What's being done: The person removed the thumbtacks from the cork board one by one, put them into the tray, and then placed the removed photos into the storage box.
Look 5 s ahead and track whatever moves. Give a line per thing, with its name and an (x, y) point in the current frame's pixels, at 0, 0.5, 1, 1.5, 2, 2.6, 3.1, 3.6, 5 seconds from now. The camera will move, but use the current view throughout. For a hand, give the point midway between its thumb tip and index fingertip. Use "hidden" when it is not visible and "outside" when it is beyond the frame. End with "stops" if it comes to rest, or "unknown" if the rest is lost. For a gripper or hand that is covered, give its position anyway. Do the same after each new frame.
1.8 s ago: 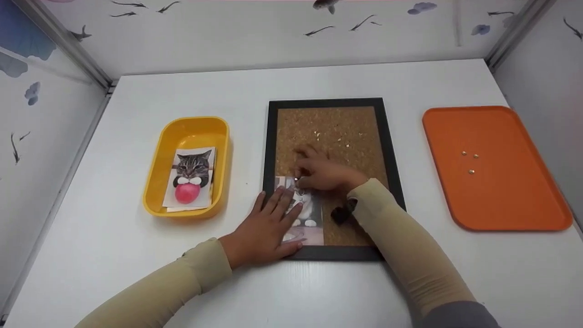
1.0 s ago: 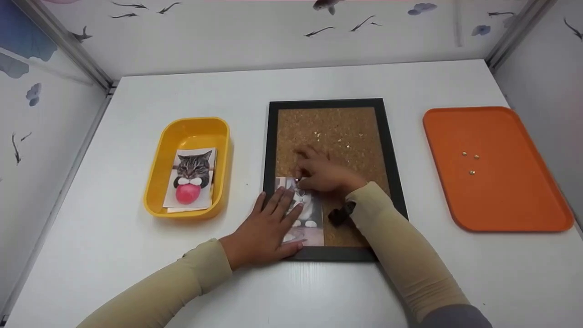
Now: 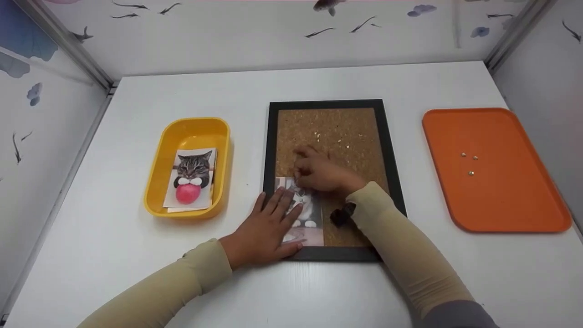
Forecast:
gold thumbtack: (297, 179) hidden hidden hidden hidden hidden (417, 174) (442, 168) (454, 148)
right hand: (304, 183) (312, 181) (324, 180) (344, 182) (368, 175) (398, 182) (425, 179) (448, 172) (458, 152)

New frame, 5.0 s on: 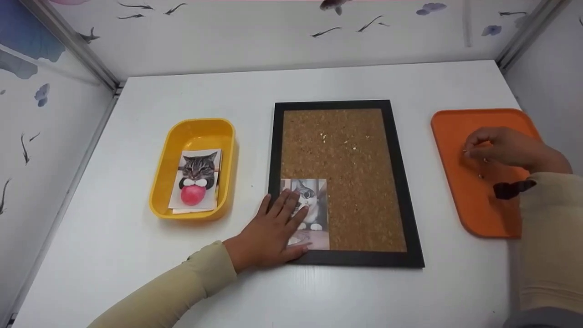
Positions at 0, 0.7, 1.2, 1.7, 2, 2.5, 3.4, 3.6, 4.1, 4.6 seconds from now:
right hand: (468, 154) (467, 158) (465, 159) (465, 160) (465, 159) (464, 153) (405, 151) (390, 152) (351, 170) (328, 185)

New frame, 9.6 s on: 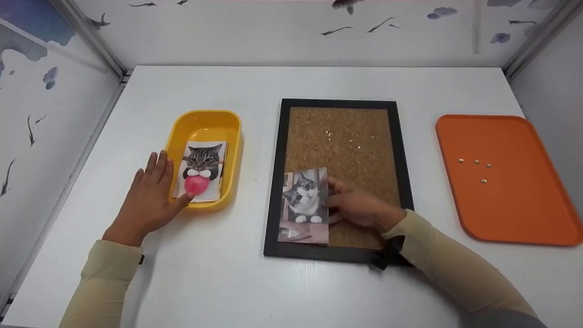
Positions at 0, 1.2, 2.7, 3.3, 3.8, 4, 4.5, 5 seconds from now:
gray and white cat photo: (304, 206) (307, 193) (263, 155) (254, 146) (236, 146) (230, 146) (209, 147) (199, 150)
right hand: (319, 192) (322, 179) (282, 144) (272, 138) (254, 139) (248, 138) (227, 137) (215, 141)

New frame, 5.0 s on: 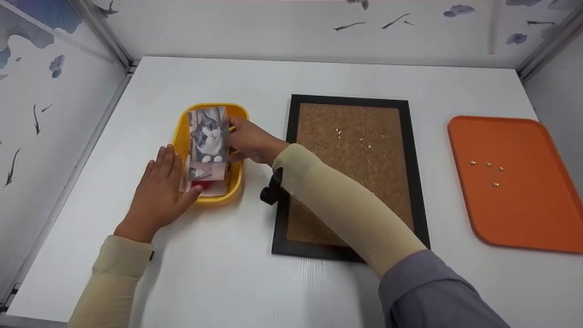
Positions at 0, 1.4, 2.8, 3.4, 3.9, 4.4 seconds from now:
gray and white cat photo: (208, 144) (202, 161) (203, 162) (205, 164) stops
right hand: (224, 136) (214, 152) (217, 164) (222, 166) (223, 166) (237, 164)

